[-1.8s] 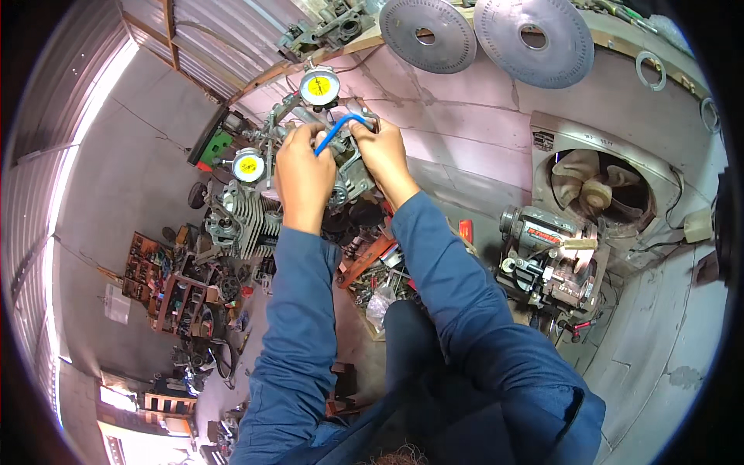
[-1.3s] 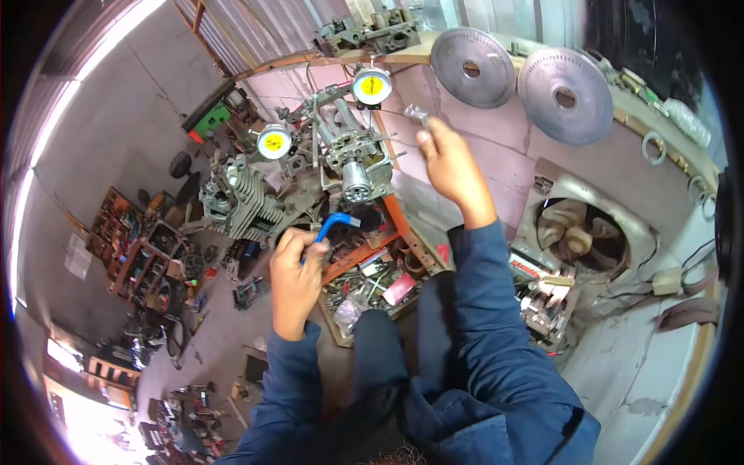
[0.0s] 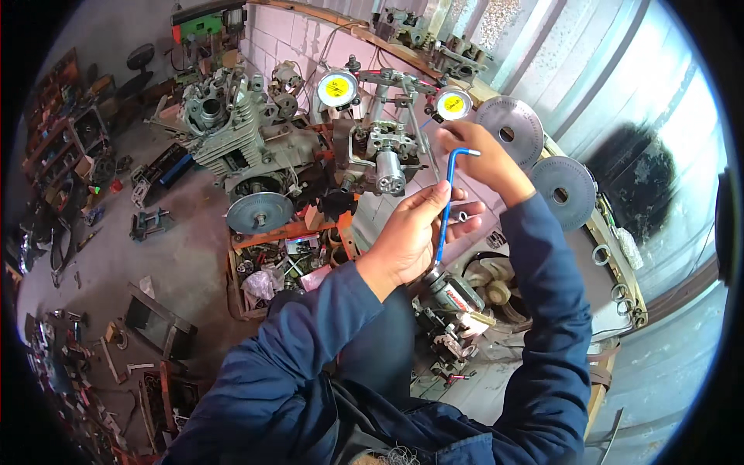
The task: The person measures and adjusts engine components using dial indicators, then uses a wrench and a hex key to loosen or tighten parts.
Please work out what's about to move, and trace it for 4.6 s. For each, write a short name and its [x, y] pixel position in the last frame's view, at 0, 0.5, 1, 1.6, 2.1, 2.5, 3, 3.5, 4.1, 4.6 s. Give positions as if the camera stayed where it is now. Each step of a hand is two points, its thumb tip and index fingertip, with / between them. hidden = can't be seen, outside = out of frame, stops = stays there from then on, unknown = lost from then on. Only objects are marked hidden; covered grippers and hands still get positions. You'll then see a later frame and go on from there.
blue L-shaped hex key: [446, 203] [490, 167] [480, 164] [461, 164] [452, 155] [449, 138] [447, 126] stops
silver offset ring wrench: [442, 180] [442, 178] [451, 183] [466, 175] [464, 173] [460, 179] [460, 175] stops
left hand: [445, 184]/[467, 196] [449, 187]/[469, 183] [462, 203]/[469, 194] [487, 203]/[493, 196] [488, 199]/[497, 193] [478, 205]/[485, 200] stops
right hand: [446, 137]/[444, 143] [511, 121]/[493, 142] [463, 149]/[466, 148] [451, 144]/[456, 141] [442, 142]/[455, 144] [461, 150]/[457, 138] [468, 143]/[460, 126] [461, 140]/[457, 127] [468, 147]/[460, 131] [461, 147]/[454, 129]

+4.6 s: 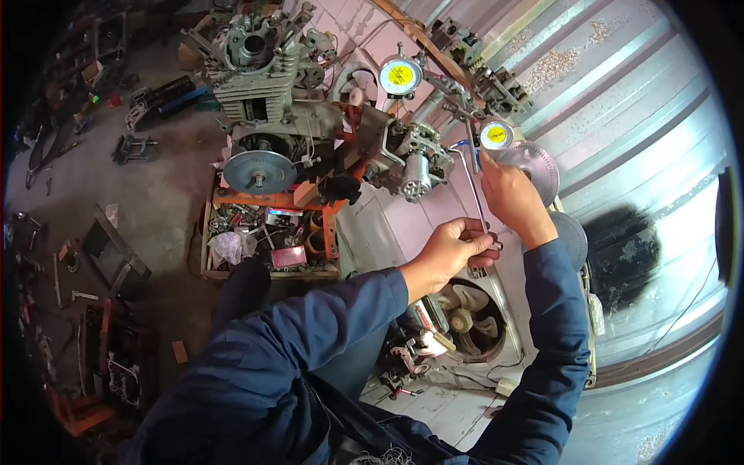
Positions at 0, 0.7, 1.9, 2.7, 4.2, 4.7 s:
blue L-shaped hex key: [474, 149] [476, 154] [476, 180] [447, 146] [472, 287] hidden
left hand: [488, 236]/[487, 231] [503, 234]/[499, 225] [503, 236]/[505, 215] [502, 231]/[496, 220] [490, 210]/[485, 215] [481, 200]/[477, 205]
right hand: [483, 175]/[482, 157] [486, 178]/[487, 172] [477, 182]/[473, 174] [392, 165]/[401, 136] [495, 258]/[485, 251] [348, 356]/[343, 359]

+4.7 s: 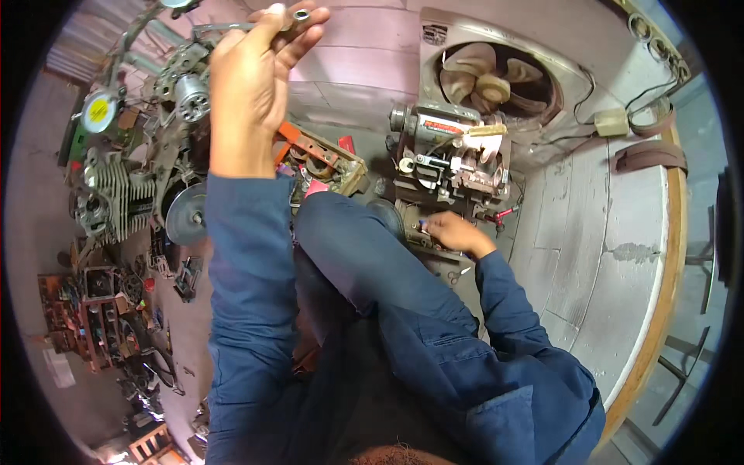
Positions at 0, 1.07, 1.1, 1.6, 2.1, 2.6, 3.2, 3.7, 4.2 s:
silver offset ring wrench: [250, 27] [311, 309] [310, 310] [285, 315] [282, 297] [282, 283] [279, 280] [290, 277] [289, 278]
left hand: [269, 8]/[287, 10] [316, 318]/[320, 321] [315, 318]/[319, 320] [291, 314]/[294, 320] [291, 298]/[290, 306] [290, 284]/[289, 292] [285, 283]/[284, 293] [294, 280]/[294, 289] [294, 280]/[293, 289]
right hand: [425, 227]/[427, 232] [437, 241]/[434, 242] [444, 239]/[439, 241] [508, 214]/[507, 196] [513, 214]/[521, 189] [387, 237]/[388, 231] [402, 188]/[405, 185] [386, 192]/[391, 190] [372, 191]/[378, 190]

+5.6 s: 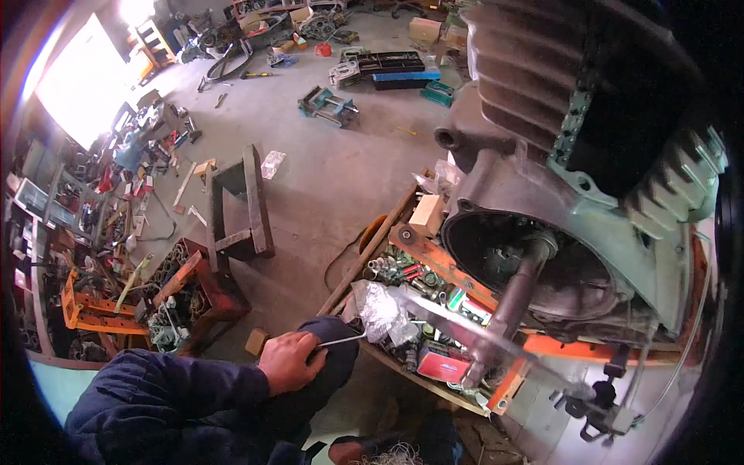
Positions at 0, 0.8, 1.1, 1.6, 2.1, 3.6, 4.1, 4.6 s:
silver offset ring wrench: [330, 343] [332, 324] [337, 321] [332, 308] [330, 305] hidden [325, 305] [322, 382]
left hand: [325, 354]/[313, 347] [333, 331]/[324, 325] [336, 329]/[326, 322] [326, 318]/[315, 312] [321, 318]/[308, 311] [322, 317]/[309, 309] [320, 317]/[304, 310] [339, 400]/[341, 390]
right hand: [444, 375]/[442, 382] [471, 420]/[472, 417] unknown

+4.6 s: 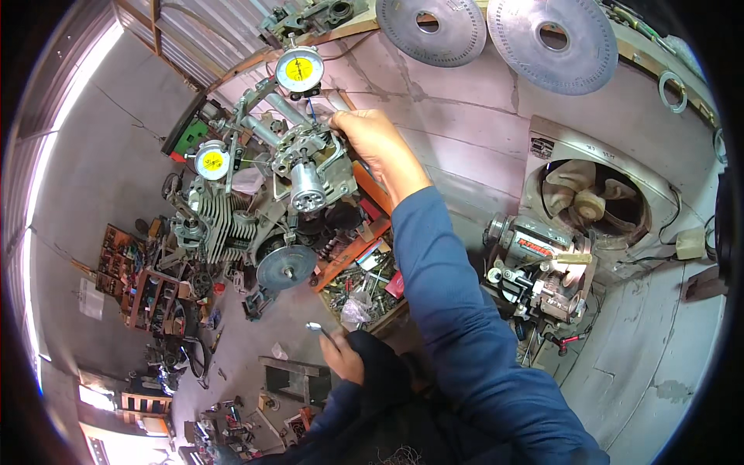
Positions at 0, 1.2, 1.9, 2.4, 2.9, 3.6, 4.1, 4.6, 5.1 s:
silver offset ring wrench: [325, 335] [336, 228] [310, 222] [321, 211] [336, 208] [323, 219] [326, 233] [318, 226] [329, 235]
thin metal feeler gauge: [327, 117] [345, 99] [347, 121] hidden hidden [331, 111] [339, 102] stops
left hand: [338, 333]/[339, 332] [308, 215]/[319, 179] [335, 200]/[308, 181] [346, 197]/[315, 176] [344, 188]/[315, 172] [336, 195]/[309, 174] [321, 204]/[316, 171] [337, 199]/[298, 183] [349, 223]/[299, 188]
right hand: [332, 119]/[330, 130] [342, 115]/[341, 126] [356, 108]/[360, 104] [325, 119]/[337, 112] [327, 113]/[347, 106] [338, 114]/[344, 130] [341, 118]/[337, 131] [342, 118]/[343, 129] [337, 122]/[336, 133]

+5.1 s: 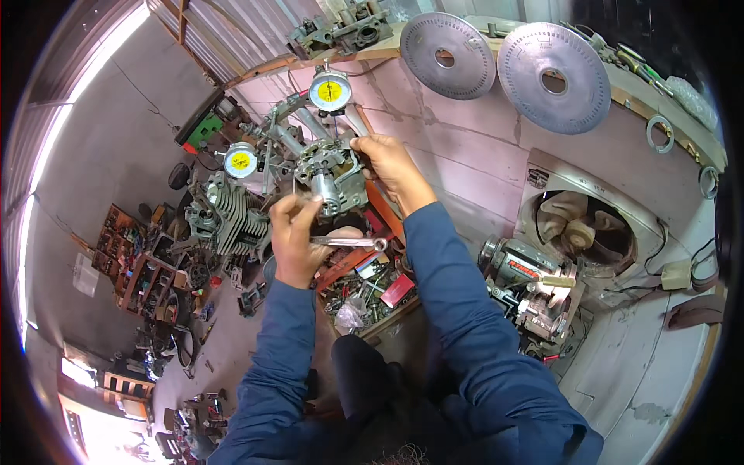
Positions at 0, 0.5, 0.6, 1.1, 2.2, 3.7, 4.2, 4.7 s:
silver offset ring wrench: [337, 242] [391, 235] [420, 210] [384, 148] [378, 157] [389, 112] [402, 138] [395, 157]
thin metal feeler gauge: [356, 124] [359, 142] [359, 142] [354, 121] [354, 137] hidden hidden hidden
silver cylindrical camshaft knob: [325, 195] [326, 195] [326, 195] [319, 191] [325, 191] [317, 184] stops
left hand: [356, 233]/[316, 198] [383, 256]/[373, 237] [374, 250]/[366, 228] [338, 203]/[344, 198] [333, 190]/[335, 207] [352, 190]/[352, 201] [353, 186]/[353, 203] [350, 197]/[351, 201]
right hand: [352, 141]/[350, 151] [395, 213]/[383, 214] [429, 172]/[405, 184] [356, 130]/[361, 153] [352, 145]/[359, 155] [366, 124]/[365, 118] [374, 145]/[368, 135] [360, 149]/[367, 146]

